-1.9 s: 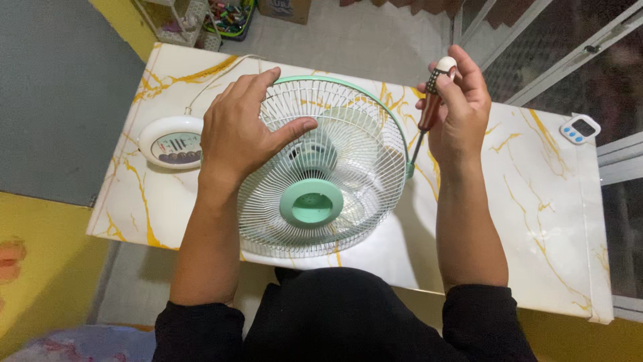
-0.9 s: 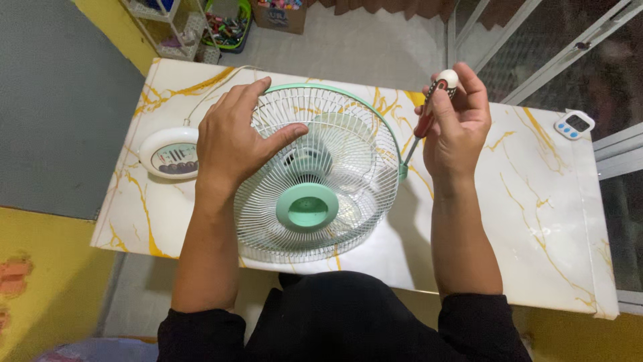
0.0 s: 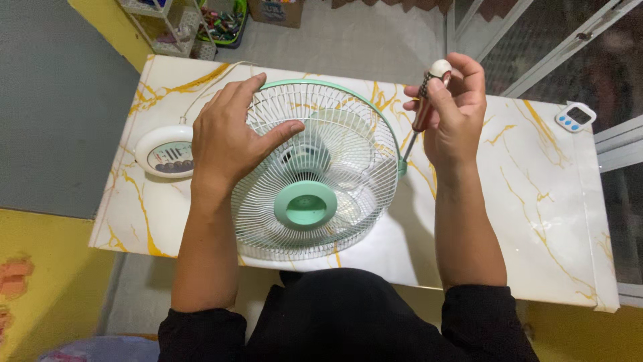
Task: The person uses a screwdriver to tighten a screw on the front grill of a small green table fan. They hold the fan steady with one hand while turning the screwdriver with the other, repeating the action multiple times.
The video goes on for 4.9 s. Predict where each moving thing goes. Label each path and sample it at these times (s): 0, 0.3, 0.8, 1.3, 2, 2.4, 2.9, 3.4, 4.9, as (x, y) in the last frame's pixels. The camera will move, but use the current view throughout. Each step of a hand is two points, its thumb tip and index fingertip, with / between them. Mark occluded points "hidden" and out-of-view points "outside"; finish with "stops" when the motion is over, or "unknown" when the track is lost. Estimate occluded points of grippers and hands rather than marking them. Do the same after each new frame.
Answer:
green and white table fan: (301, 168) (301, 167) (304, 166) (308, 166) (310, 167) (308, 168) (305, 176) (301, 180) (299, 183)
right hand: (436, 81)/(450, 56) (444, 81)/(456, 59) (427, 84)/(447, 53) (436, 82)/(457, 54) (437, 84)/(456, 58) (440, 87)/(458, 63) (445, 94)/(454, 68) (444, 93)/(458, 65) (447, 86)/(446, 64)

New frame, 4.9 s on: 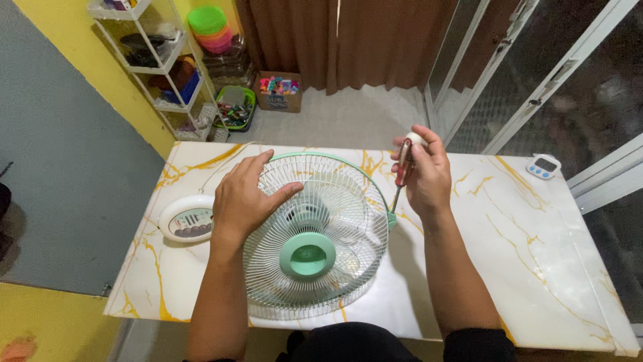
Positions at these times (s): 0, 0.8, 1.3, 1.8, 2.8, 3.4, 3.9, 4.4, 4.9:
red-handled screwdriver: (403, 173) (402, 172) (405, 171) (408, 170) (416, 172) (413, 171) (410, 172) (411, 170) (418, 170)
left hand: (300, 187)/(268, 152) (300, 186)/(268, 152) (302, 185)/(270, 149) (305, 202)/(276, 150) (299, 192)/(273, 153) (301, 194)/(271, 154) (301, 196)/(271, 155) (303, 191)/(272, 152) (304, 191)/(274, 149)
right hand: (417, 145)/(414, 128) (414, 142)/(410, 127) (411, 142)/(420, 125) (423, 145)/(427, 128) (425, 143)/(439, 128) (428, 147)/(433, 126) (413, 150)/(425, 127) (423, 148)/(429, 128) (429, 144)/(440, 127)

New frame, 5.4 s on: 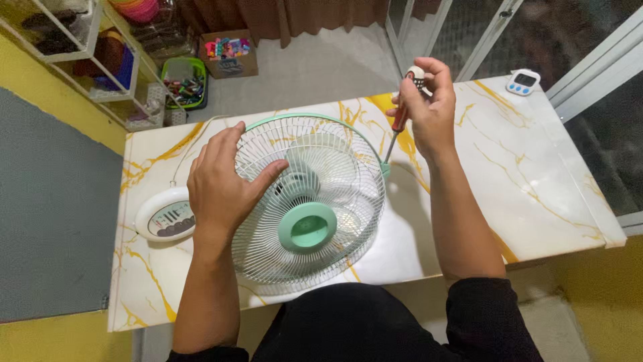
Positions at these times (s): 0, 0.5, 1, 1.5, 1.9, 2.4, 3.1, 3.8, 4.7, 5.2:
right hand: (406, 81)/(417, 61) (397, 91)/(403, 63) (395, 90)/(407, 62) (401, 86)/(418, 60) (401, 86)/(417, 60) (412, 91)/(418, 65) (400, 92)/(413, 62) (401, 91)/(413, 62) (409, 91)/(417, 65) (400, 89)/(411, 63)

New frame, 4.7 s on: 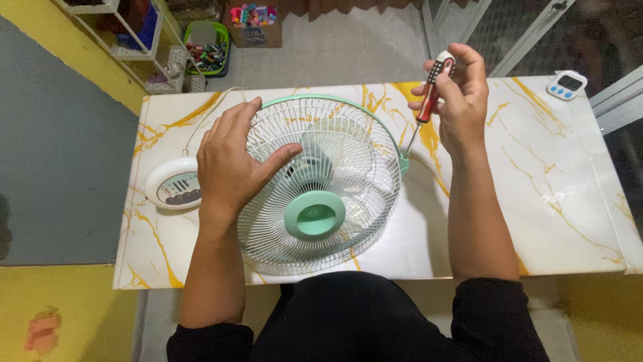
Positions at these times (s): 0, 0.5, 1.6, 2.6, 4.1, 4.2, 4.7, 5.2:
green and white table fan: (305, 183) (307, 184) (305, 181) (287, 183) (293, 186) (292, 185) (301, 186) (305, 181)
red-handled screwdriver: (426, 105) (425, 105) (430, 105) (436, 107) (434, 107) (433, 109) (436, 115) (435, 109)
left hand: (300, 149)/(256, 102) (300, 149)/(257, 101) (299, 148)/(256, 101) (250, 214)/(210, 157) (245, 213)/(212, 163) (247, 211)/(209, 161) (280, 160)/(237, 115) (279, 162)/(235, 118)
right hand: (441, 80)/(454, 51) (432, 76)/(448, 49) (441, 79)/(462, 51) (449, 79)/(470, 53) (444, 76)/(467, 52) (443, 78)/(469, 51) stops

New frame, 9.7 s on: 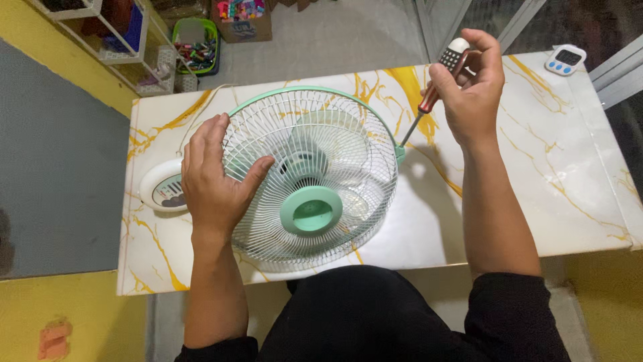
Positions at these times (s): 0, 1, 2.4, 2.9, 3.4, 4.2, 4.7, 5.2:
left hand: (273, 159)/(224, 117) (272, 159)/(224, 117) (273, 159)/(225, 119) (273, 160)/(223, 118) (273, 161)/(224, 119) (273, 160)/(224, 118) (270, 162)/(235, 126) (261, 228)/(207, 179)

